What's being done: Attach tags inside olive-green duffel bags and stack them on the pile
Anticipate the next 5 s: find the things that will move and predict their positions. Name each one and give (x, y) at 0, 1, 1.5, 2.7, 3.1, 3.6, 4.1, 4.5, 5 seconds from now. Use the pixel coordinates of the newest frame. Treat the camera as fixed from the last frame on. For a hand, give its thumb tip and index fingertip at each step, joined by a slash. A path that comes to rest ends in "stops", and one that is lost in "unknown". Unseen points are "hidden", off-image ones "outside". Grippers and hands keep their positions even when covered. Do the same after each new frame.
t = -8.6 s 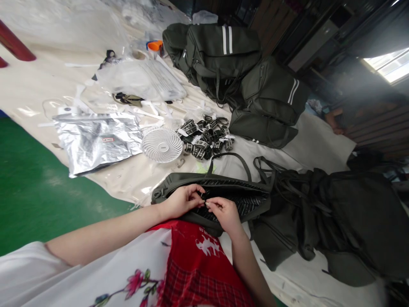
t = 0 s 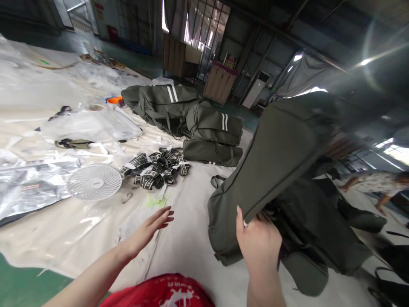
olive-green duffel bag: (265, 179) (204, 229) (205, 225) (194, 239) (193, 239) (193, 239) (184, 229) (184, 244) (179, 239)
left hand: (167, 211)/(172, 206) (163, 264)/(165, 265) (153, 267)/(156, 262) (186, 222)/(182, 212) (181, 234)/(174, 225) (183, 224)/(172, 227) (168, 203)/(155, 210) (179, 221)/(176, 210) (176, 240)/(188, 214)
right hand: (241, 209)/(243, 214) (212, 199)/(217, 192) (220, 190)/(228, 182) (253, 291)/outside (220, 250)/(215, 261) (250, 275)/(247, 291) outside (260, 258)/(257, 258) (234, 231)/(232, 229)

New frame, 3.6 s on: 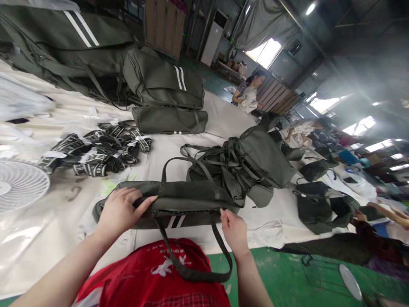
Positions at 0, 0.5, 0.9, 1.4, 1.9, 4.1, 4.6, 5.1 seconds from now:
olive-green duffel bag: (169, 206) (157, 201) (162, 213) (156, 211) (157, 208) (151, 225) (159, 225) (163, 226)
left hand: (154, 197)/(142, 203) (127, 182)/(113, 194) (149, 196)/(143, 187) (153, 213)/(159, 187) (177, 189)/(174, 174) unknown
right hand: (224, 212)/(223, 222) (278, 237)/(275, 246) (230, 198)/(228, 200) (207, 188)/(206, 186) (214, 191)/(212, 192) (236, 211)/(234, 213) (232, 203)/(230, 204) (161, 242)/(155, 222)

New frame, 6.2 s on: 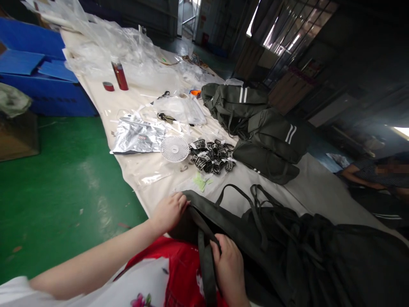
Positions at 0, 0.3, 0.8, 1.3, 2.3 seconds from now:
olive-green duffel bag: (227, 247) (220, 245) (220, 233) (223, 234) (207, 223)
left hand: (189, 201)/(183, 206) (174, 191)/(169, 198) (205, 191)/(207, 191) (213, 201)/(215, 199) (202, 186)/(203, 192)
right hand: (215, 242)/(212, 241) (214, 242)/(210, 242) (207, 253)/(201, 256) (206, 261)/(203, 240) (213, 217)/(208, 226)

